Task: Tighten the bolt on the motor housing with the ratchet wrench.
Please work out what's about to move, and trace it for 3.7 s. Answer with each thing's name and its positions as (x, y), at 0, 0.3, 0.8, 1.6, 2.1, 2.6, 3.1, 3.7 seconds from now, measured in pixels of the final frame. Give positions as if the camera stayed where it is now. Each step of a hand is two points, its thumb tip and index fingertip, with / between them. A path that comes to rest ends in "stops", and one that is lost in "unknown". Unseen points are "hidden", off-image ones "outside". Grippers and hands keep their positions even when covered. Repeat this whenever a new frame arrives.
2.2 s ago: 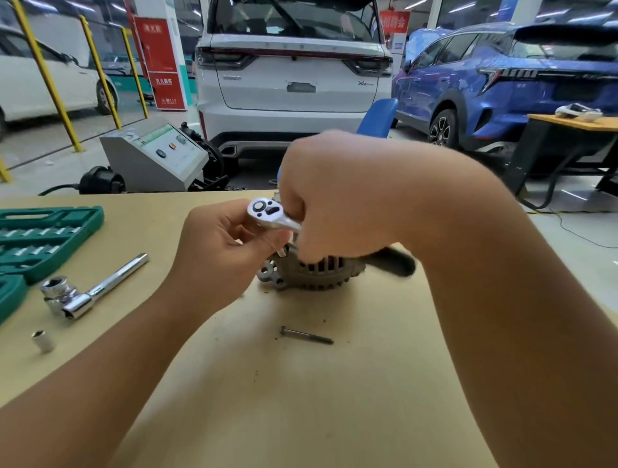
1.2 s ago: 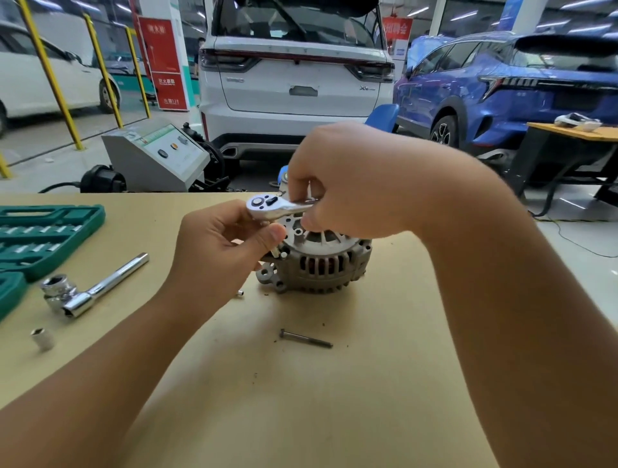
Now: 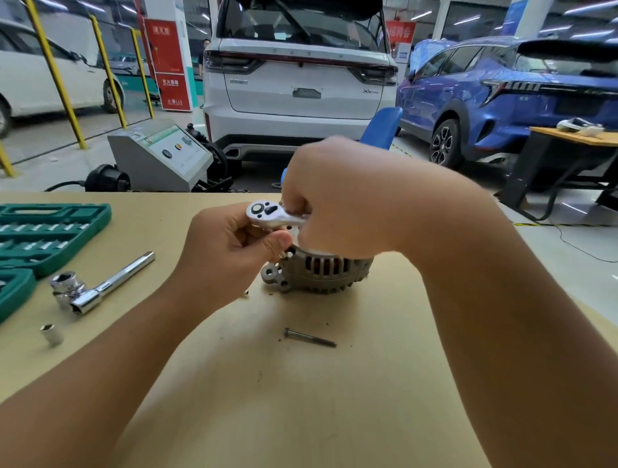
ratchet wrench with dark green handle: (297, 220) (302, 218) (317, 208) (311, 207) (306, 213) (300, 208) (304, 212) (306, 221)
left hand: (291, 232)/(291, 226) (294, 236)/(294, 229) (298, 248)/(293, 235) (301, 236)/(291, 238) (298, 236)/(294, 241) (288, 227)/(285, 219) (299, 233)/(290, 226) (294, 242)/(302, 234)
right hand: (301, 223)/(303, 208) (302, 218)/(294, 211) (305, 217)/(293, 206) (303, 212)/(286, 205) (313, 204)/(295, 201) (301, 212)/(309, 191) (304, 216)/(307, 200) (305, 214)/(299, 190)

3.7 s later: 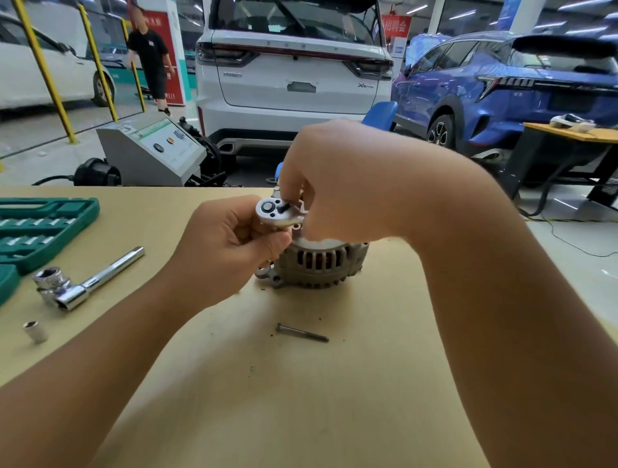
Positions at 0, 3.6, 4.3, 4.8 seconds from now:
ratchet wrench with dark green handle: (297, 214) hidden (300, 192) (275, 208)

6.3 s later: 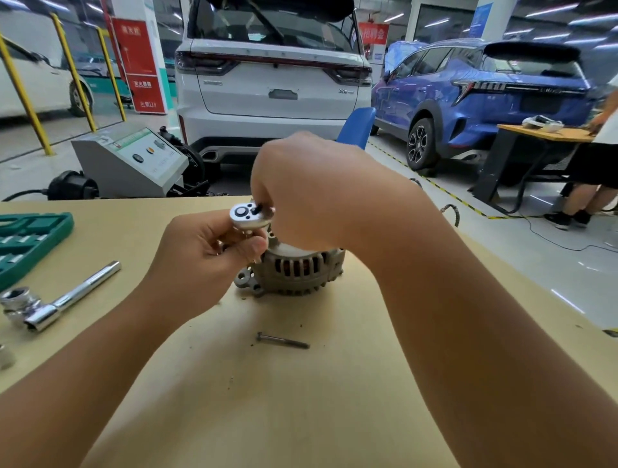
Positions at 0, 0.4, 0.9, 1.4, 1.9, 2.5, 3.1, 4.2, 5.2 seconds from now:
ratchet wrench with dark green handle: (267, 215) (269, 225) (290, 161) (288, 165) (290, 167) (355, 166) (359, 220) (376, 228) (370, 233)
grey alternator motor housing: (295, 261) (295, 261) (295, 261) (295, 261) (295, 261) (295, 261) (273, 231) (302, 232) (290, 231)
long steel bolt: (283, 341) (283, 341) (283, 341) (283, 341) (293, 344) hidden hidden (284, 255) (286, 250)
left hand: (258, 240)/(269, 229) (262, 247)/(259, 233) (258, 261)/(250, 262) (258, 261)/(260, 258) (301, 335)/(284, 323) (283, 297)/(282, 299) (243, 280)/(242, 285) (276, 250)/(278, 248) (268, 229)/(283, 218)
right hand: (282, 205)/(275, 198) (268, 224)/(265, 210) (292, 162)/(290, 161) (287, 168)/(290, 163) (292, 171)/(296, 162) (321, 139)/(335, 167) (320, 195)/(335, 204) (356, 201)/(361, 204) (374, 185)/(356, 207)

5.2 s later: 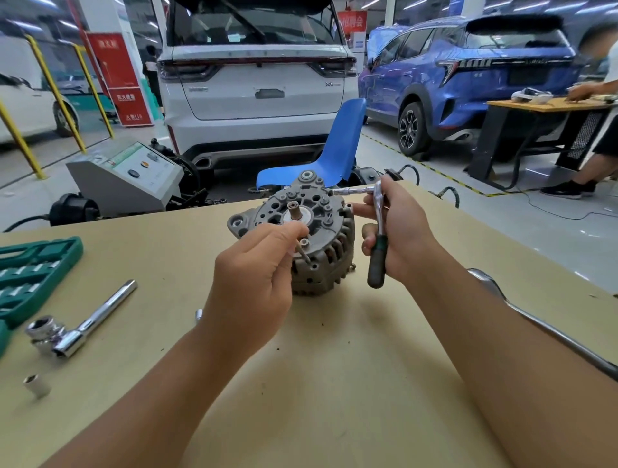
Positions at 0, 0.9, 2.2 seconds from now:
ratchet wrench with dark green handle: (380, 227) (372, 233) (373, 246)
grey alternator motor housing: (304, 234) (295, 233) (294, 225)
left hand: (283, 235)/(296, 223) (308, 275)/(313, 229) (307, 249)/(315, 225)
right hand: (379, 179)/(363, 202) (378, 191)/(359, 203) (349, 206)/(355, 221)

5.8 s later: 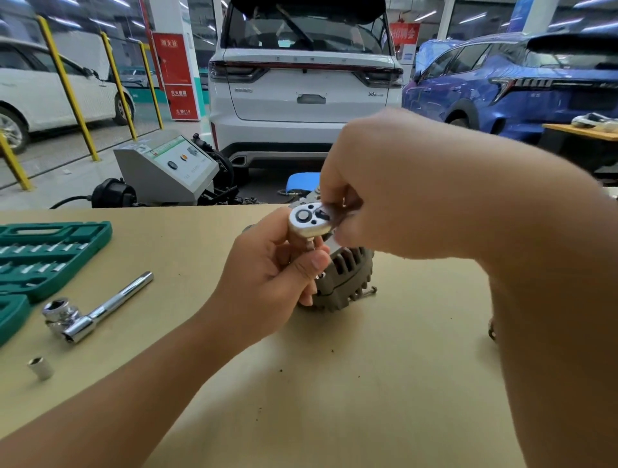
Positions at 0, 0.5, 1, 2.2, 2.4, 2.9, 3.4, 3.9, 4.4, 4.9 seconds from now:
ratchet wrench with dark green handle: hidden hidden (332, 186) (371, 196) (353, 169) (368, 216) (362, 214) (366, 174) (359, 207) (377, 192)
left hand: (330, 251)/(320, 243) (319, 241)/(314, 240) (316, 237)/(316, 239) (312, 237)/(313, 234) (321, 240)/(315, 235) (302, 236)/(321, 234) (313, 227)/(322, 216) (319, 235)/(319, 227) (301, 228)/(320, 228) (316, 227)/(309, 234)

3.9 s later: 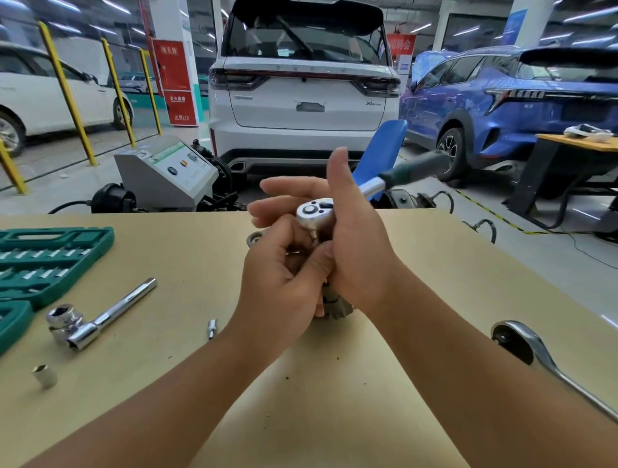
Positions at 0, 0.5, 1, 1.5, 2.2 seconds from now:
ratchet wrench with dark green handle: (374, 184) (369, 217) (385, 202) (375, 187) (383, 204)
left hand: (327, 243)/(327, 236) (309, 236)/(327, 236) (324, 236)/(317, 242) (330, 240)/(330, 227) (323, 237)/(322, 236)
right hand: (326, 157)/(267, 195) (274, 190)/(256, 208) (318, 159)/(262, 193) (328, 157)/(269, 191) (306, 163)/(258, 202)

